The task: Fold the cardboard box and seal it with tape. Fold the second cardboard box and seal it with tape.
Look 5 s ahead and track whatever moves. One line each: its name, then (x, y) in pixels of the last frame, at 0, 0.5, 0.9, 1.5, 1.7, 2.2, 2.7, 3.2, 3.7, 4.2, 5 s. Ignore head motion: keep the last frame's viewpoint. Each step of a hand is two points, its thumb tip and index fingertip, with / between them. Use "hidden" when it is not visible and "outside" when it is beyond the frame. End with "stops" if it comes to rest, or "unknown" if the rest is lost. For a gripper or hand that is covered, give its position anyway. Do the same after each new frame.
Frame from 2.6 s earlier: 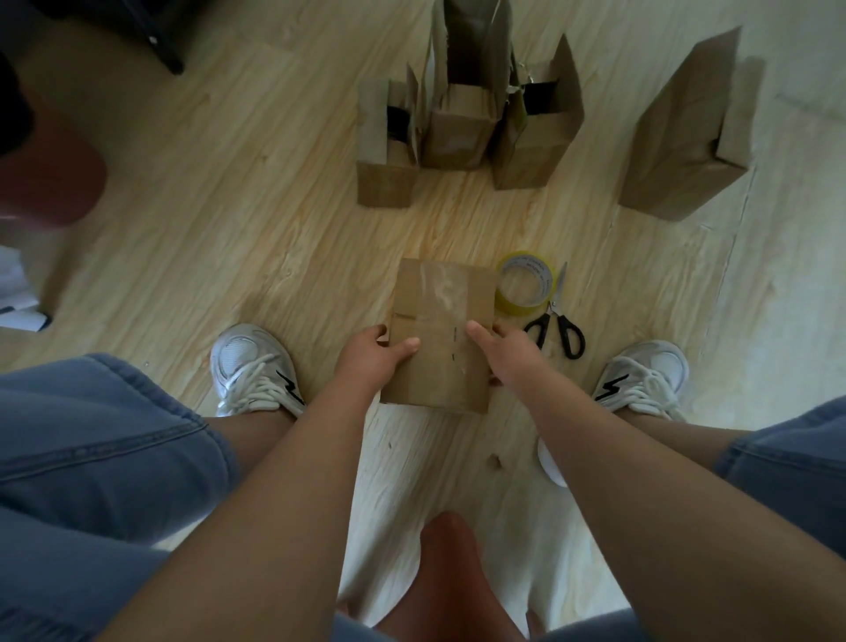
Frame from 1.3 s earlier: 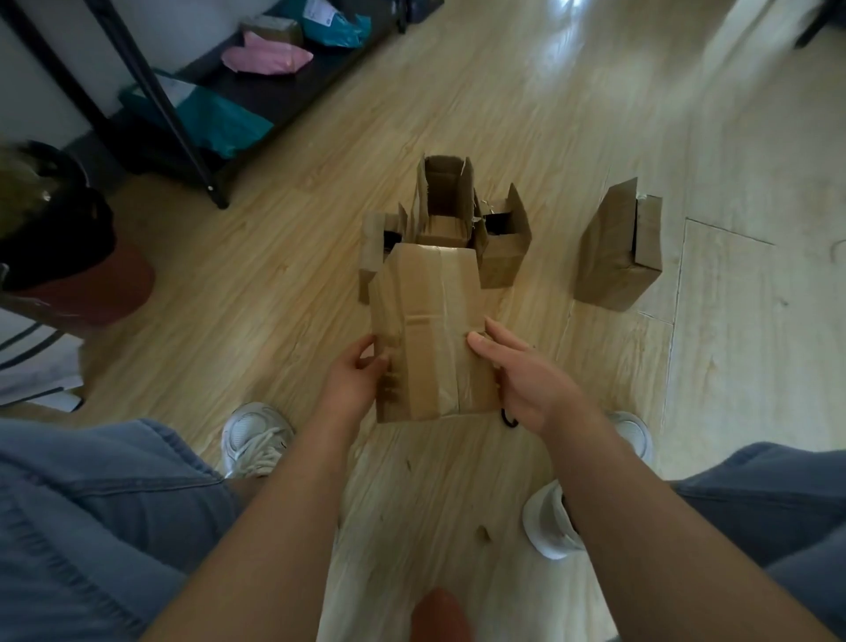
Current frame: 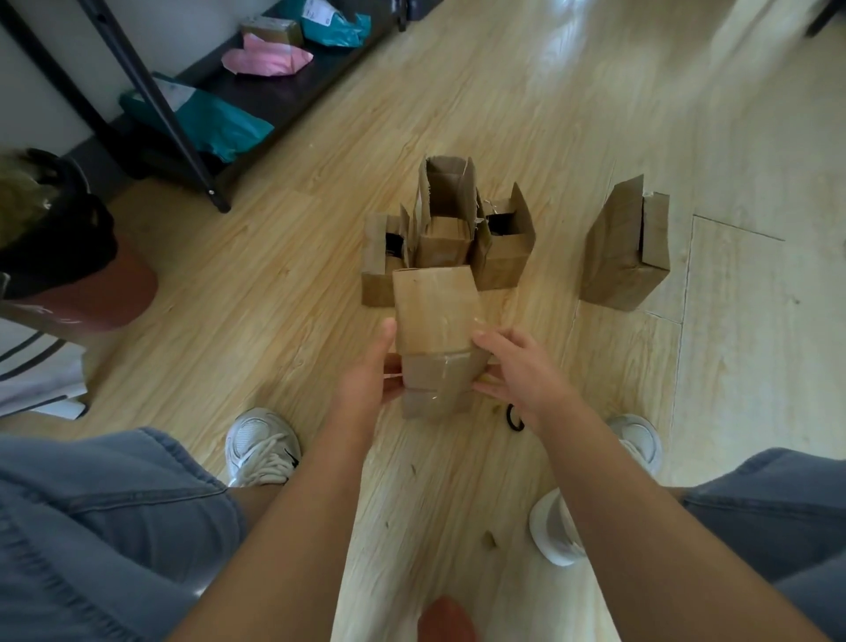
cardboard box with white shipping label: (438, 339) (435, 351) (438, 328) (429, 316) (435, 317) (422, 313) (423, 305) (516, 300) (631, 328) (642, 344) (640, 345)
left hand: (394, 322)/(413, 354) (424, 367)/(415, 355) (445, 372)/(431, 364) (404, 356)/(417, 361) (401, 360)/(409, 362) (397, 336)/(390, 340) (396, 342)/(397, 346) (499, 339)/(475, 327) (597, 341)/(585, 328) (605, 343)/(594, 337) (627, 238)/(617, 251)
right hand: (470, 335)/(475, 340) (461, 327)/(464, 346) (460, 338)/(464, 343) (486, 330)/(488, 338) (474, 345)/(474, 352) (465, 355)/(482, 324) (469, 342)/(485, 311) (548, 342)/(572, 322) (649, 360)/(671, 360) (664, 373)/(693, 377) (643, 264)/(667, 241)

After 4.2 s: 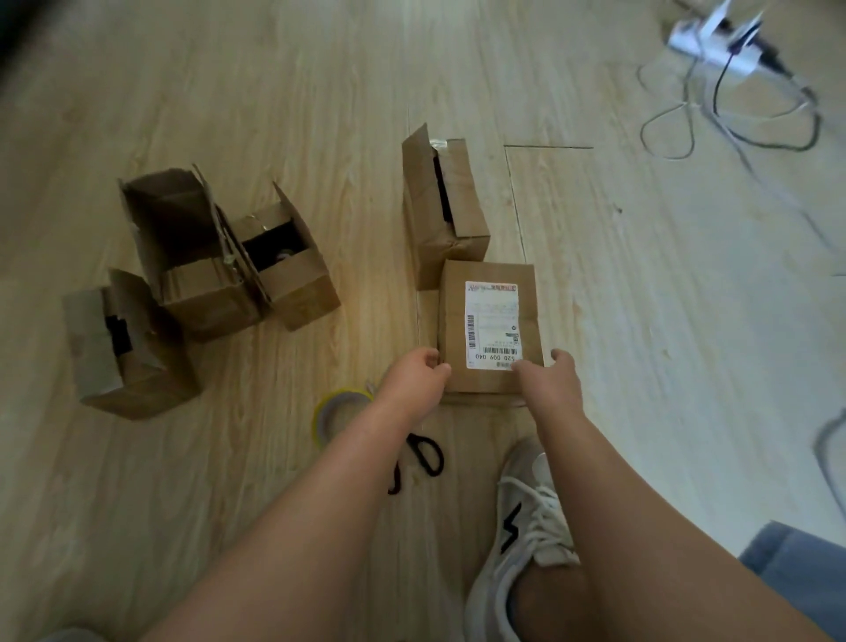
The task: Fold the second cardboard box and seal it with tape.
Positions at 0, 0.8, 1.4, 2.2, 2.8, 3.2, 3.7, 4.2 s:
plain narrow cardboard box: (443, 209) (439, 198) (395, 106) (182, 442) (222, 506) (227, 499) stops
left hand: (444, 360)/(436, 349) (430, 213)/(428, 230) (333, 162)/(359, 154) (79, 569)/(80, 541) (112, 581)/(165, 591) (187, 588)/(163, 571) (161, 609)/(154, 619) outside
right hand: (520, 363)/(550, 348) (459, 238)/(476, 200) (398, 172)/(439, 144) (172, 546)/(201, 444) (214, 583)/(241, 495) (249, 578)/(236, 509) (235, 605)/(252, 488) (257, 616)/(276, 506)

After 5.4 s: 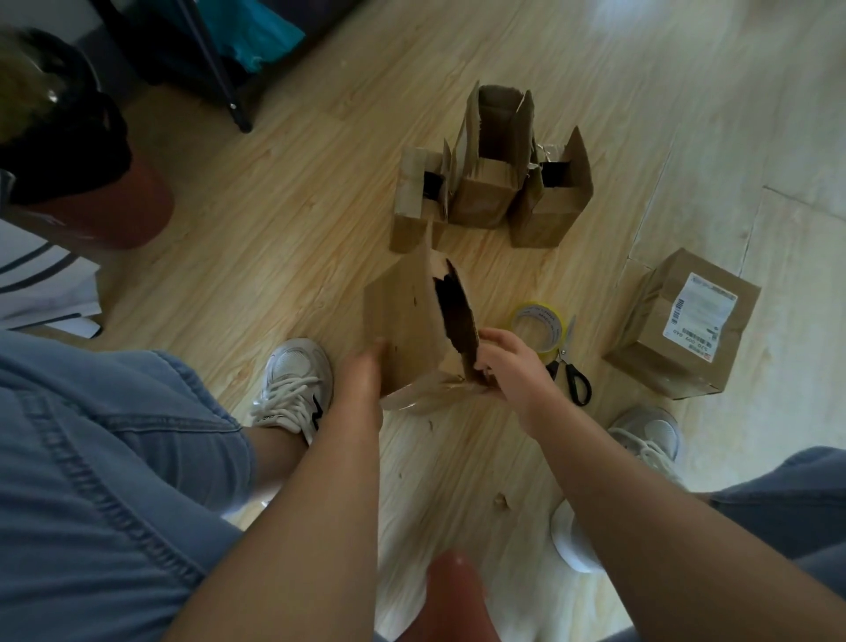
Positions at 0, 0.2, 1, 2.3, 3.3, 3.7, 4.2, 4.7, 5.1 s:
plain narrow cardboard box: (423, 324) (422, 330) (460, 330) (445, 310) (451, 313) (462, 335) (454, 338) (447, 338) (444, 339)
left hand: (384, 338)/(383, 353) (393, 342)/(383, 354) (409, 329)/(408, 342) (421, 298)/(427, 308) (419, 331)/(417, 335) (442, 321)/(428, 323) (434, 345)/(428, 306) (441, 349)/(424, 312) (453, 353)/(454, 311)
right hand: (476, 367)/(470, 340) (478, 366)/(462, 350) (490, 328)/(489, 331) (501, 342)/(490, 302) (479, 309)/(487, 309) (476, 374)/(495, 334) (497, 369)/(491, 326) (460, 411)/(473, 336) (511, 377)/(474, 327)

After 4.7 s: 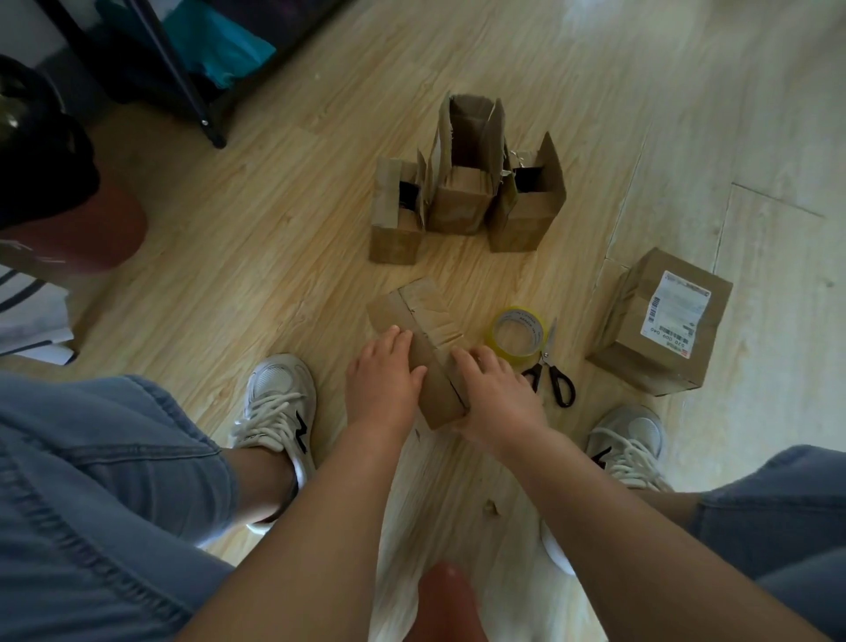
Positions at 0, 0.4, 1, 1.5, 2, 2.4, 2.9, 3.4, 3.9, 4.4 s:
plain narrow cardboard box: (426, 349) (423, 351) (436, 342) (433, 341) (435, 357) (440, 400) stops
yellow roll of packing tape: (516, 335) (516, 335) (521, 316) (515, 309) (541, 290) (499, 353) (475, 382) (488, 400) (470, 396) (463, 375)
left hand: (422, 359)/(403, 323) (433, 363)/(433, 321) (432, 364)/(429, 323) (431, 363)/(430, 323) (440, 341)/(436, 304) (457, 290)/(443, 277) (423, 301)/(429, 307) (421, 318)/(419, 322) (374, 301)/(375, 305) (345, 293)/(347, 299)
right hand: (444, 421)/(453, 345) (493, 384)/(455, 336) (525, 355)/(508, 334) (537, 334)/(521, 327) (554, 302)/(538, 286) (514, 320)/(498, 327) (470, 339)/(478, 352) (457, 342)/(493, 359) (460, 334)/(478, 361) (447, 325)/(489, 356)

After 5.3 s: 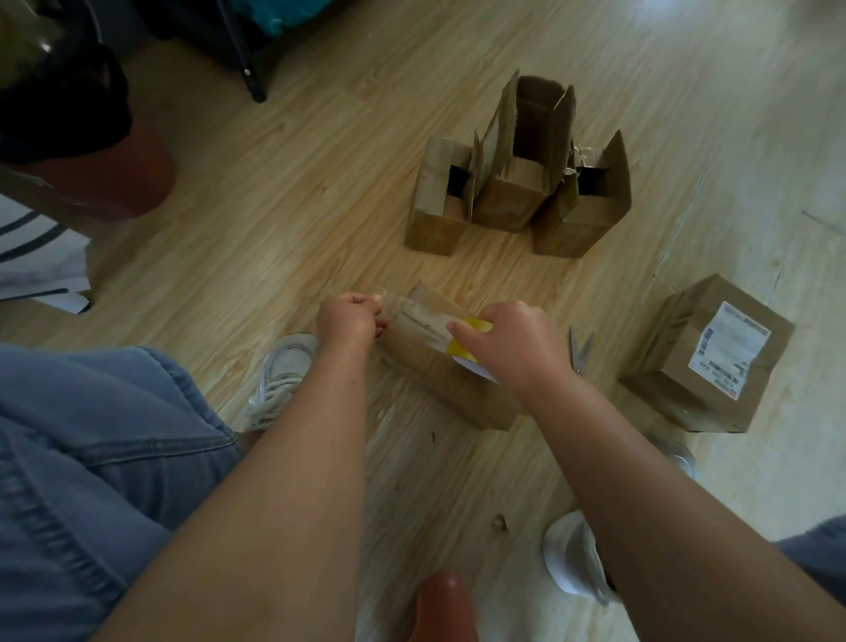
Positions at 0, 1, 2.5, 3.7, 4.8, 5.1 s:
plain narrow cardboard box: (443, 360) (452, 360) (467, 360) (474, 353) (458, 315) (460, 314)
yellow roll of packing tape: (475, 347) (474, 346) (562, 401) (540, 398) (547, 365) (541, 367)
left hand: (376, 299)/(378, 305) (390, 293)/(385, 294) (407, 298)/(405, 309) (450, 347)/(418, 307) (480, 345)/(491, 306) (485, 342)/(497, 310)
right hand: (454, 315)/(483, 347) (460, 316)/(479, 330) (534, 357)/(589, 389) (532, 365)/(556, 399) (523, 329)/(542, 341) (529, 333)/(540, 345)

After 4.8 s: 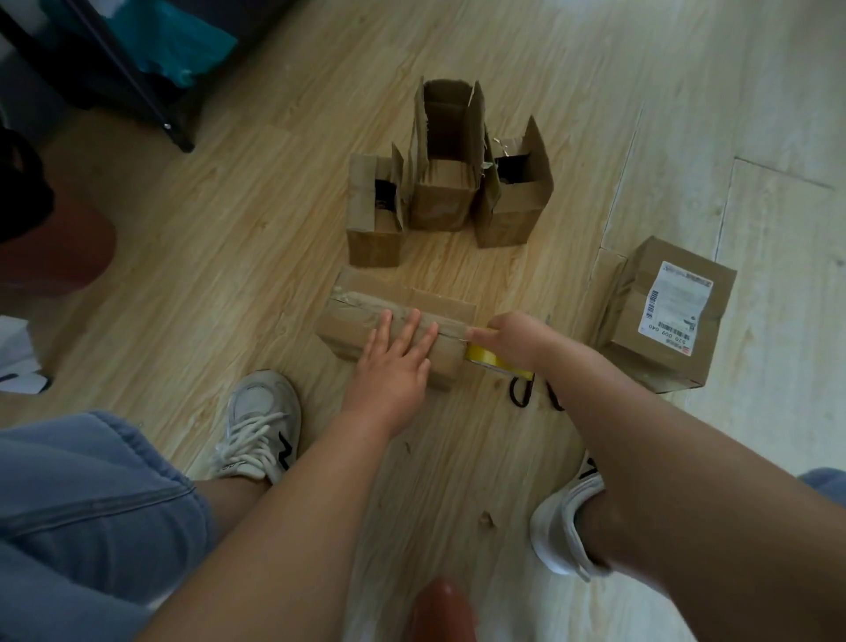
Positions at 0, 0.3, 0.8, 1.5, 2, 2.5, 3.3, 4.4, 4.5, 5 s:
plain narrow cardboard box: (397, 327) (398, 326) (403, 327) (391, 327) (424, 337) (428, 345) (433, 344) (417, 340) (412, 339) (392, 332)
yellow roll of packing tape: (497, 357) (493, 360) (493, 360) (492, 368) (513, 331) (491, 334) (564, 370) (510, 346) (499, 349) (453, 342)
left hand: (425, 351)/(430, 311) (429, 347)/(437, 314) (404, 322)/(349, 282) (415, 367)/(450, 282) (423, 378)/(429, 269) (422, 392)/(423, 273) (400, 387)/(414, 273) (379, 394)/(376, 279) (371, 388)/(370, 286) (344, 296)/(332, 282)
right hand: (466, 328)/(491, 335) (473, 331)/(490, 339) (470, 328)/(491, 329) (459, 350)/(486, 366) (464, 335)/(504, 334) (455, 313)/(486, 320) (504, 343)/(565, 362) (473, 320)/(521, 337) (469, 323)/(511, 343) (434, 314)/(469, 338)

